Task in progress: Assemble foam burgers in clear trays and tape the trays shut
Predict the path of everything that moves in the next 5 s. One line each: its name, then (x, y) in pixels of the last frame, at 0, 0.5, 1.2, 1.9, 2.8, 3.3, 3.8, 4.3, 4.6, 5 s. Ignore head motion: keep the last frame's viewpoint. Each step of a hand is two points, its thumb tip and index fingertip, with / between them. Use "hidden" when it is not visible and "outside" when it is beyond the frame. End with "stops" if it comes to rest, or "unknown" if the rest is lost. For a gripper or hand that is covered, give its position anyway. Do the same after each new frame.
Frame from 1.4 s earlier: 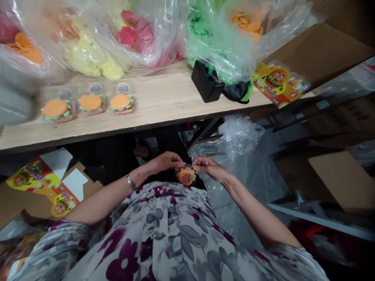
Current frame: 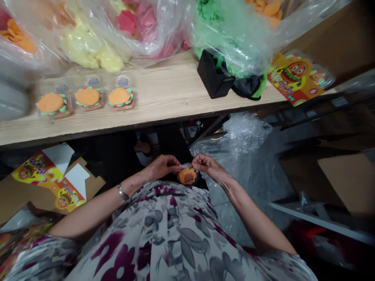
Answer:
foam burger in clear tray: (187, 176) (192, 174) (191, 171) (193, 183) (192, 182) (188, 159) (187, 144) (184, 152) (183, 153) (183, 161)
left hand: (184, 169)/(180, 169) (192, 165)/(189, 165) (185, 167)/(182, 165) (189, 176)/(187, 176) (188, 175)/(187, 177) (198, 176)/(189, 145) (193, 153)/(197, 135) (186, 154)/(191, 143) (188, 151)/(191, 147) (188, 160)/(192, 156)
right hand: (192, 165)/(194, 166) (193, 164)/(194, 165) (190, 162)/(191, 163) (193, 175)/(190, 177) (192, 174)/(189, 176) (191, 152)/(196, 153) (198, 145)/(192, 138) (193, 151)/(188, 147) (193, 153)/(187, 150) (192, 162)/(188, 162)

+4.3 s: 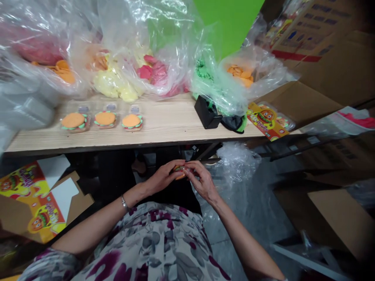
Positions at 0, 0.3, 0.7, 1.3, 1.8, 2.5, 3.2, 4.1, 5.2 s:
foam burger in clear tray: (180, 172) (179, 173) (180, 180) (181, 182) (181, 175) (173, 139) (174, 136) (180, 132) (181, 136)
left hand: (182, 174)/(187, 164) (184, 172)/(187, 167) (183, 180)/(187, 177) (181, 182)/(186, 180) (168, 166)/(174, 161) (167, 135)/(173, 131) (173, 134)/(176, 129) (174, 123)/(183, 122) (183, 129)/(188, 128)
right hand: (188, 171)/(184, 167) (188, 174)/(183, 170) (187, 182)/(183, 183) (185, 184)/(183, 187) (193, 184)/(186, 179) (216, 111)/(218, 119) (219, 119)/(219, 122) (186, 141)/(183, 147) (191, 151)/(194, 130)

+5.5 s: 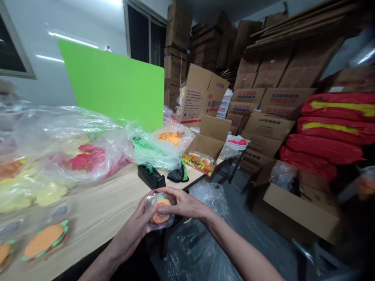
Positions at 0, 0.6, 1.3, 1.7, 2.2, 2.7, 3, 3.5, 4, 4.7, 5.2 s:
foam burger in clear tray: (160, 211) (198, 147) (197, 154) stops
foam burger in clear tray: (46, 241) (46, 241) (46, 241) (46, 241) (85, 267) (108, 274) (112, 270) (123, 265) (128, 253) outside outside
right hand: (160, 212)/(154, 192) (198, 141)/(200, 141) (146, 178)/(147, 176) (66, 232)/(72, 223) (90, 261)/(96, 249) (120, 257)/(127, 245) (125, 246)/(133, 236) (128, 233)/(126, 210) (136, 273)/(123, 253) (140, 277)/(143, 275) outside

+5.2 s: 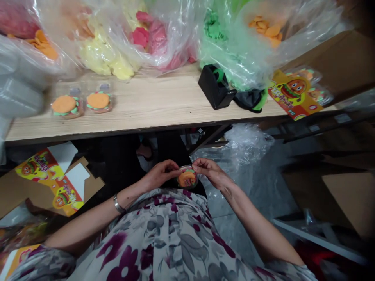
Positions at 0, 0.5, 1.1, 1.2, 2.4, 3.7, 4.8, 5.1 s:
foam burger in clear tray: (187, 179) (185, 175) (188, 182) (189, 181) (182, 175) (187, 160) (173, 111) (181, 111)
left hand: (183, 172)/(179, 171) (183, 166)/(181, 165) (188, 172)/(185, 172) (189, 173)/(185, 173) (179, 169)/(176, 168) (182, 153)/(186, 146) (165, 101)/(175, 97) (172, 98)/(182, 95)
right hand: (192, 168)/(193, 168) (194, 165)/(193, 165) (192, 172)/(193, 173) (191, 171)/(192, 172) (190, 167)/(191, 169) (199, 148)/(197, 150) (228, 98)/(228, 106) (215, 115)/(210, 121)

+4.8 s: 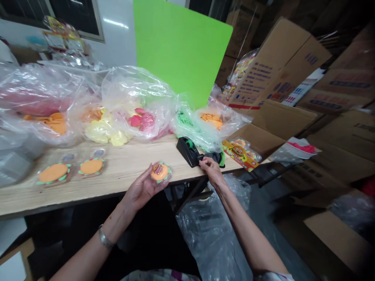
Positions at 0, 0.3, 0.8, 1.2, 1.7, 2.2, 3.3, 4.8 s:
foam burger in clear tray: (160, 173) (166, 173) (171, 178) (170, 178) (169, 176) (170, 176) (172, 181) (257, 147)
left hand: (154, 167)/(161, 163) (160, 166)/(167, 162) (167, 172)/(169, 164) (166, 173)/(168, 165) (166, 170)/(168, 163) (166, 170)/(168, 162) (168, 174)/(176, 175) (180, 173)/(182, 172)
right hand: (200, 161)/(202, 166) (192, 177)/(190, 181) (179, 185)/(182, 194) (177, 186)/(180, 194) (179, 184)/(180, 191) (179, 186)/(178, 189) (178, 189)/(175, 189) (253, 147)/(259, 141)

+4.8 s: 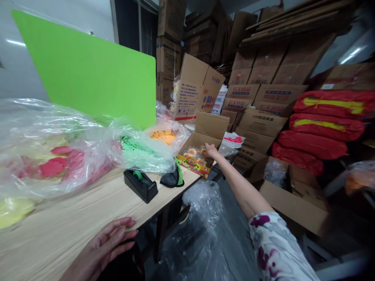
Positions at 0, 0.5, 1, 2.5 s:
left hand: (123, 228)/(131, 221) (116, 242)/(123, 232) outside/(91, 268) outside
right hand: (202, 153)/(205, 146) (201, 141)/(203, 140) unknown

